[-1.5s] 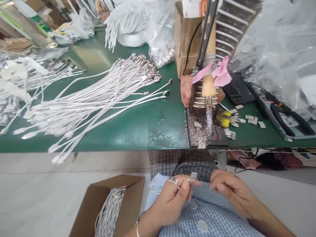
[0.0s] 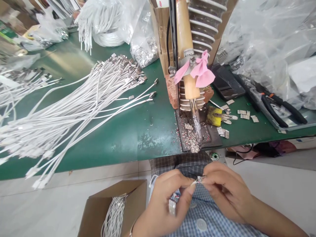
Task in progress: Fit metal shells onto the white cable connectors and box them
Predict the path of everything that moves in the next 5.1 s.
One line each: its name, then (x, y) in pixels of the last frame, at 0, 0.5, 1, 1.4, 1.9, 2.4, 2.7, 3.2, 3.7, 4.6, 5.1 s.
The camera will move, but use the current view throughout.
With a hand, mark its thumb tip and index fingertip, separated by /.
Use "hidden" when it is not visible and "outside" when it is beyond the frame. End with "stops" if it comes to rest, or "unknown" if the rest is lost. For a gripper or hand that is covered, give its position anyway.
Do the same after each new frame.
pair of white cables with USB connectors: (183, 188) (181, 178) (181, 168) (183, 163) (183, 160) (182, 159) (182, 160) (182, 161) (181, 158) stops
left hand: (190, 189)/(196, 191) (189, 177)/(194, 179) (190, 166)/(195, 170) (191, 161)/(195, 166) (194, 157)/(196, 163) (194, 152)/(194, 162) (194, 154)/(195, 164) (193, 156)/(193, 166) (193, 151)/(193, 162) stops
right hand: (209, 184)/(204, 186) (223, 182)/(208, 180) (230, 180)/(213, 172) (213, 166)/(209, 168) (211, 158)/(208, 159) (210, 155)/(209, 158) (209, 156)/(208, 159) (208, 155)/(206, 159) (211, 155)/(210, 159) (210, 153)/(209, 156) (209, 153)/(207, 157)

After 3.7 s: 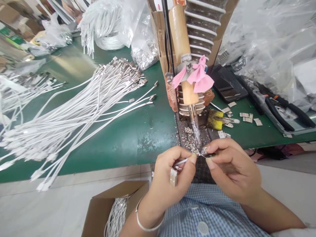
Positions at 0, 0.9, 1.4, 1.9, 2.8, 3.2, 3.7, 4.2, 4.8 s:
pair of white cables with USB connectors: (180, 164) (180, 164) (181, 164) (181, 163) (181, 165) (182, 166) (184, 169) (185, 172) (184, 173)
left hand: (193, 157)/(193, 168) (192, 157)/(193, 167) (192, 159)/(194, 167) (193, 159)/(194, 168) (194, 159)/(195, 169) (194, 163)/(195, 170) (194, 164)/(197, 169) stops

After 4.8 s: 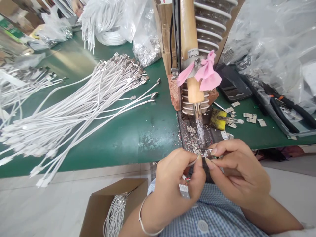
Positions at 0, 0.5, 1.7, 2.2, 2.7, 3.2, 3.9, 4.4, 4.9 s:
pair of white cables with USB connectors: (187, 172) (187, 173) (187, 173) (190, 174) (189, 174) (189, 175) (189, 177) (190, 179) (190, 184)

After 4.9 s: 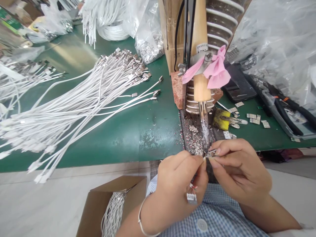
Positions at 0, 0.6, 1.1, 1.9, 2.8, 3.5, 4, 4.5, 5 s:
pair of white cables with USB connectors: (193, 184) (192, 184) (193, 185) (193, 184) (194, 189) (195, 189) (192, 186) (198, 192) (199, 191)
left hand: (200, 167)/(206, 170) (198, 168)/(206, 169) (201, 167)/(207, 169) (197, 170)/(203, 173) (200, 178)/(204, 179) (191, 185)/(199, 169) (196, 181)/(200, 184) (200, 186)/(202, 196) (198, 181)/(204, 187)
right hand: (215, 161)/(214, 166) (217, 161)/(217, 168) (215, 161)/(215, 167) (215, 166)/(215, 172) (217, 210)/(212, 208) (199, 194)/(199, 196) (215, 184)/(213, 185) (213, 175)/(210, 173) (204, 182)/(214, 184)

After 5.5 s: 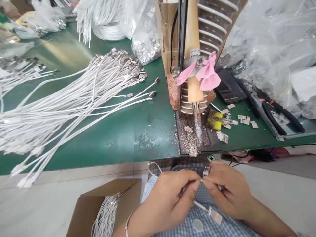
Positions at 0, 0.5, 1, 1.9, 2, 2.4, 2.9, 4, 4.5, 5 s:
pair of white cables with USB connectors: (195, 191) (195, 196) (192, 192) (184, 188) (183, 183) (184, 172) (186, 173) (185, 188) (180, 184) (183, 181)
left hand: (196, 184)/(203, 186) (196, 188)/(203, 192) (195, 190)/(202, 191) (195, 185)/(194, 191) (191, 178)/(192, 186) (193, 166)/(194, 173) (194, 168)/(196, 175) (186, 175)/(187, 176) (183, 171)/(183, 172) (187, 170)/(189, 171)
right hand: (208, 180)/(206, 189) (212, 186)/(206, 185) (213, 177)/(204, 168) (214, 183)/(207, 178) (225, 173)/(213, 172) (212, 170)/(212, 173) (214, 167)/(214, 172) unknown

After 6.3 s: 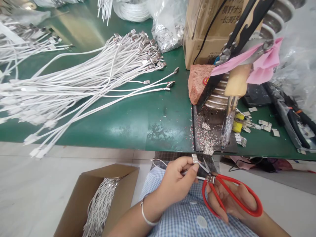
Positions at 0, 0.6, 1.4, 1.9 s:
right hand: (240, 183)/(209, 196) (242, 187)/(210, 200) (242, 188)/(205, 197) (245, 188)/(214, 201)

